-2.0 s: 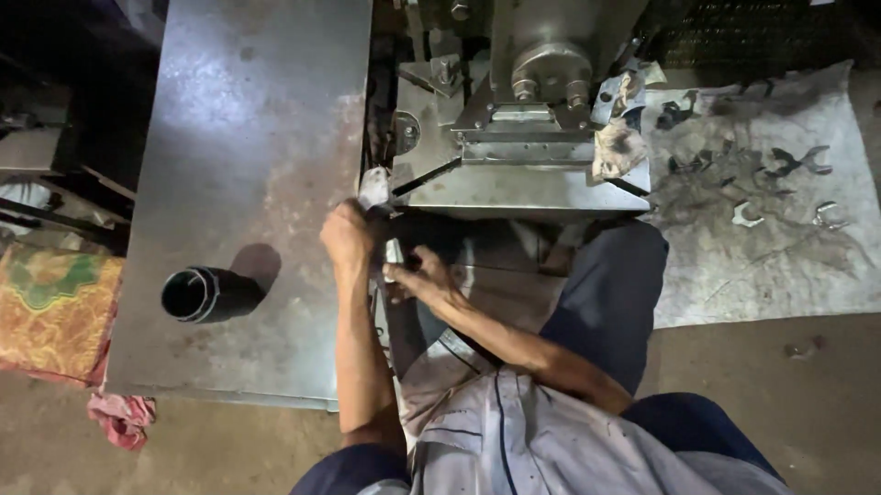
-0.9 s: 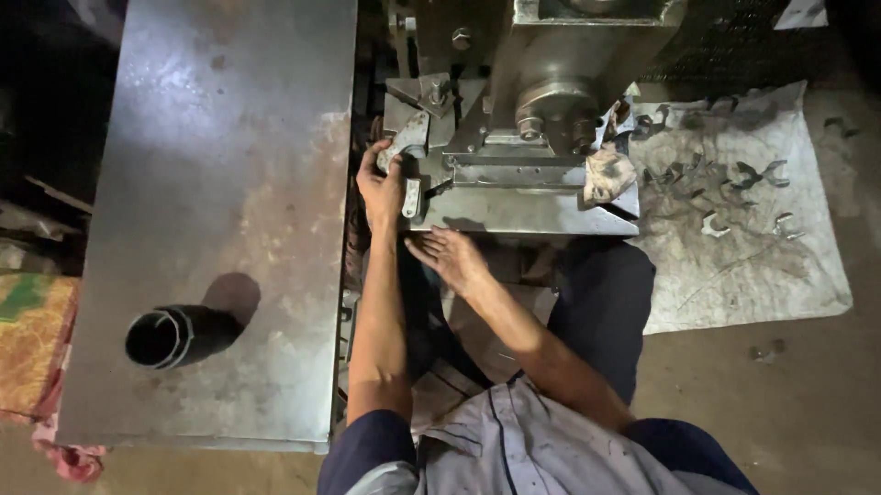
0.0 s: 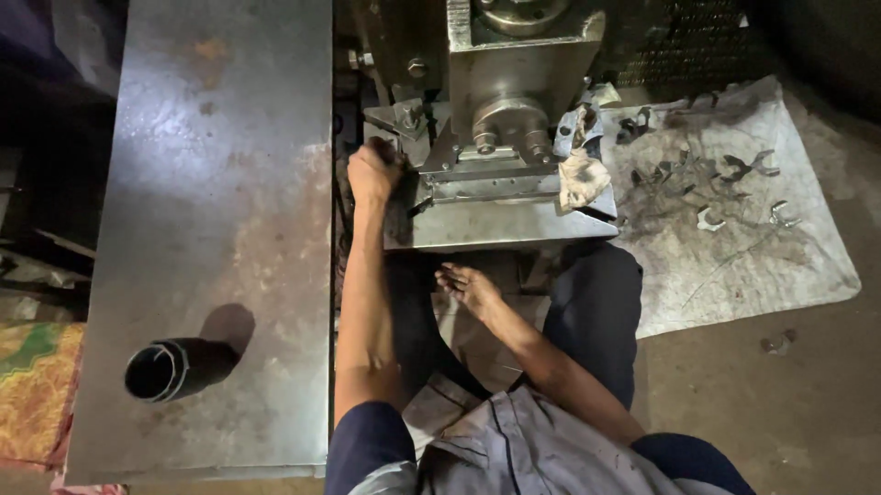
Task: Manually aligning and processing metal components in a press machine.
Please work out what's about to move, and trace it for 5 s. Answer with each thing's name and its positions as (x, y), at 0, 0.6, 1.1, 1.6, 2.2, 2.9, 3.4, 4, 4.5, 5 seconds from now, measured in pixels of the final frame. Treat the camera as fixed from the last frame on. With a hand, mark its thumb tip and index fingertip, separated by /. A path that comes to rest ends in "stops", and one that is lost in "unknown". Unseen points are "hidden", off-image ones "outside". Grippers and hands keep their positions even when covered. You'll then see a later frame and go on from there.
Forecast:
notched metal plate: hidden (381, 175) (426, 201) (461, 197) (462, 191) (476, 193) (484, 210) (491, 178) (494, 185) (586, 172)
notched metal plate: hidden hidden (378, 186) (378, 186) (378, 186) (378, 186) (378, 186) (378, 186) (372, 200) (461, 207)
left hand: (400, 155)/(383, 151) (384, 175)/(345, 168) (402, 194)/(394, 195) (463, 226)/(464, 229) (459, 242)/(458, 242) (476, 206)/(463, 180) (465, 202)/(464, 197) (394, 203)/(373, 201) (359, 191)/(346, 198) (453, 207)/(441, 221)
right hand: (457, 267)/(443, 265) (458, 270)/(447, 266) (461, 244)/(439, 249) (478, 215)/(476, 232) (477, 208)/(471, 224) (514, 203)/(487, 211) (500, 221)/(494, 220) (504, 215)/(495, 200) (510, 198)/(525, 165) (620, 169)/(616, 169)

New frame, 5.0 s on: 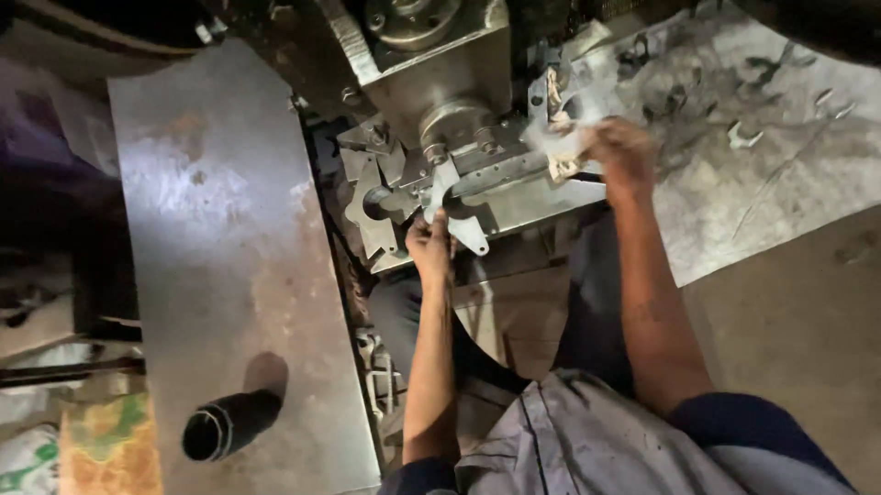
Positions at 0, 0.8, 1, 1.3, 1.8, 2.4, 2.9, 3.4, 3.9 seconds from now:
notched metal plate: (446, 209) (447, 192) (446, 188) (448, 202) (459, 206) (463, 177) (461, 176) (471, 172) (631, 138)
notched metal plate: (365, 210) (365, 210) (365, 210) (365, 210) (365, 210) (365, 210) (365, 224) (362, 228) (373, 223)
left hand: (438, 210)/(431, 227) (445, 196)/(447, 214) (454, 237)/(450, 246) (462, 237)/(440, 218) (438, 198)/(438, 196) (454, 255)/(460, 247) (366, 213)/(349, 237) (346, 215)/(336, 218) (334, 212)/(341, 220)
right hand: (590, 128)/(588, 128) (473, 209)/(470, 217) (470, 205)/(468, 211) (490, 193)/(473, 220) (506, 203)/(488, 194) (489, 207)/(470, 201) (490, 200)/(476, 186) (503, 174)/(487, 158) (626, 145)/(644, 140)

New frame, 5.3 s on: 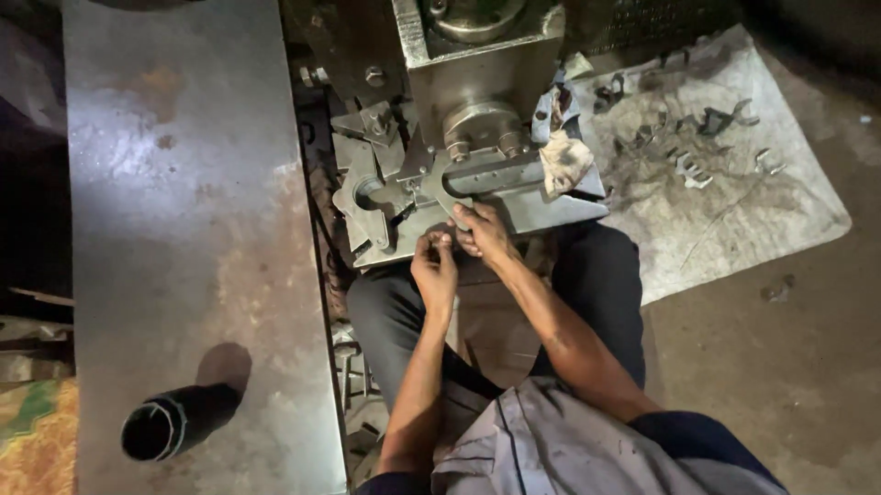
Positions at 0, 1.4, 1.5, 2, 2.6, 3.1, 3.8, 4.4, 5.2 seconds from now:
notched metal plate: (439, 187) (466, 177) (470, 174) (465, 189) (575, 159) hidden hidden hidden hidden
notched metal plate: (351, 201) (351, 201) (351, 201) (354, 216) (438, 206) (441, 195) (461, 198) (461, 187) (462, 190)
left hand: (444, 237)/(444, 236) (426, 237)/(426, 233) (385, 223)/(369, 216) (341, 201)/(327, 217) (433, 204)/(428, 221) (438, 190)/(433, 207) (454, 211)/(442, 186) (446, 243)/(454, 237) (334, 207)/(327, 223)
right hand: (458, 208)/(455, 225) (479, 205)/(475, 203) (479, 210)/(474, 203) (482, 200)/(480, 177) (586, 155)/(585, 150) (467, 216)/(462, 222) (496, 196)/(479, 200) (473, 213)/(468, 209) (504, 187)/(496, 171)

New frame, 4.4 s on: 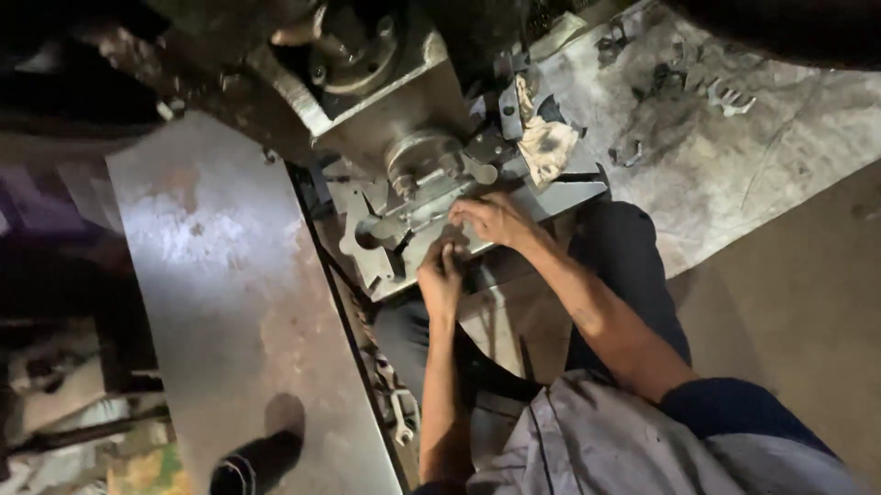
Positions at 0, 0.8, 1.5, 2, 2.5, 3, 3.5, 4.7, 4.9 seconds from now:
notched metal plate: (357, 242) (356, 251) (433, 213) (446, 211) (430, 223) (435, 192) (448, 197) hidden hidden
notched metal plate: hidden hidden (350, 246) (350, 246) (350, 246) (350, 246) (355, 245) (438, 215) (435, 217)
left hand: (445, 248)/(452, 240) (338, 243)/(338, 258) (413, 201)/(425, 217) (444, 251)/(429, 246) (419, 216)/(421, 215) (432, 254)/(434, 245) (355, 252)/(330, 249) (427, 200)/(428, 223) (430, 224)/(432, 235)
right hand: (460, 214)/(453, 212) (485, 179)/(473, 167) (457, 219)/(455, 226) (460, 196)/(454, 212) (476, 207)/(456, 202) (465, 208)/(447, 210) (462, 202)/(468, 164) (459, 219)/(460, 234) (457, 219)/(457, 230)

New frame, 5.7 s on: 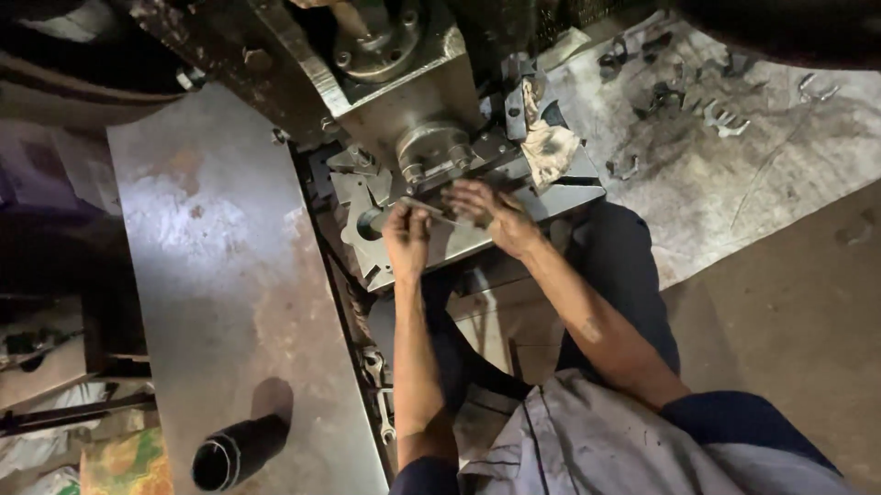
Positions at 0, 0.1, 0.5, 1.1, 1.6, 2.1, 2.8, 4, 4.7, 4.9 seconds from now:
notched metal plate: (435, 213) (433, 218) (453, 201) (446, 184) (445, 193) (487, 152) hidden hidden hidden hidden
notched metal plate: (357, 232) (357, 232) (357, 232) (357, 232) (361, 238) (430, 221) (434, 209) (448, 212) (452, 187) (441, 195)
left hand: (419, 210)/(417, 208) (422, 210)/(423, 204) (442, 220)/(441, 206) (373, 244)/(360, 240) (346, 227)/(331, 241) (416, 223)/(420, 236) (419, 191)/(420, 208) (423, 228)/(427, 215) (344, 241)/(311, 254) (349, 239)/(351, 260)
right hand: (483, 187)/(463, 182) (488, 213)/(489, 221) (459, 231)/(444, 232) (472, 218)/(450, 217) (461, 204)/(453, 179) (498, 164)/(495, 155) (457, 212)/(455, 220) (442, 240)/(434, 234) (461, 218)/(455, 208) (457, 210)/(458, 174)

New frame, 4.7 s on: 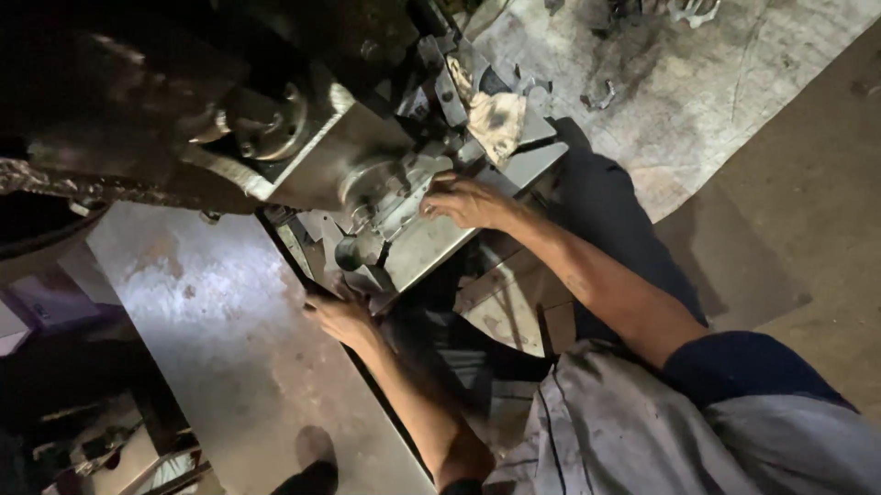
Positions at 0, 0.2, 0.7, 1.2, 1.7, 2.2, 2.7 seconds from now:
notched metal plate: (410, 195) (400, 208) (482, 137) hidden hidden hidden hidden
notched metal plate: (333, 252) (341, 272) (380, 267) (405, 225) (407, 225) (394, 230) (393, 194)
left hand: (334, 276)/(308, 297) (340, 271)/(349, 289) (385, 266)/(389, 275) (399, 214)/(401, 234) (411, 261)/(399, 257) (395, 228)/(395, 229) (422, 245)/(424, 236)
right hand: (434, 219)/(424, 212) (426, 214)/(413, 181) (474, 133)/(477, 131) (433, 230)/(437, 234) (417, 186)/(406, 223) (440, 204)/(422, 192) (415, 218)/(407, 217)

